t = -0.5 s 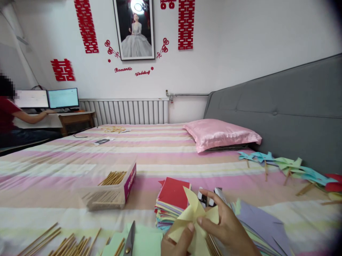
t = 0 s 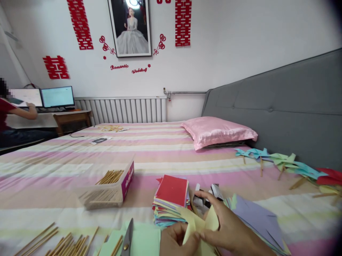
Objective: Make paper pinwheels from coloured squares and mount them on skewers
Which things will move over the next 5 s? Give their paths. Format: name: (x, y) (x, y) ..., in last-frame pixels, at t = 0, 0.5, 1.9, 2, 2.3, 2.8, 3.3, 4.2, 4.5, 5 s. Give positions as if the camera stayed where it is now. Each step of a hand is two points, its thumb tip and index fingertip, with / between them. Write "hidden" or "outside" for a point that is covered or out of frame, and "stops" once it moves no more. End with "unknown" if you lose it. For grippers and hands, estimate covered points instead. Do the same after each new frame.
yellow paper pinwheel: (198, 226) (191, 223) (174, 213) (174, 212) (176, 211) (178, 210) (173, 213) (184, 217) stops
small open cardboard pin box: (214, 194) (214, 194) (214, 194) (214, 194) (214, 194) (214, 194) (214, 194) (213, 203) stops
right hand: (205, 235)/(194, 193) (199, 224)/(197, 184) (178, 221)/(180, 228) (180, 216)/(181, 224) (183, 213)/(184, 221) (183, 213)/(184, 221) (206, 197)/(205, 199) (221, 213)/(217, 217) (220, 209)/(215, 214) (216, 212)/(216, 220)

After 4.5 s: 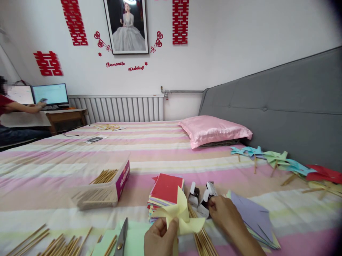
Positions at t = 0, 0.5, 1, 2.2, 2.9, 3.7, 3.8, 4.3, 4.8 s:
small metal pin: hidden hidden hidden hidden (203, 198) (216, 230) (216, 230) (203, 228) (185, 225)
right hand: (214, 207)/(210, 212) (210, 209)/(210, 217) (209, 204)/(208, 211) (206, 202)/(201, 202) (205, 198)/(204, 203) (225, 225)/(214, 223) (225, 230)/(213, 228) (222, 230)/(214, 233) (188, 225)/(185, 229)

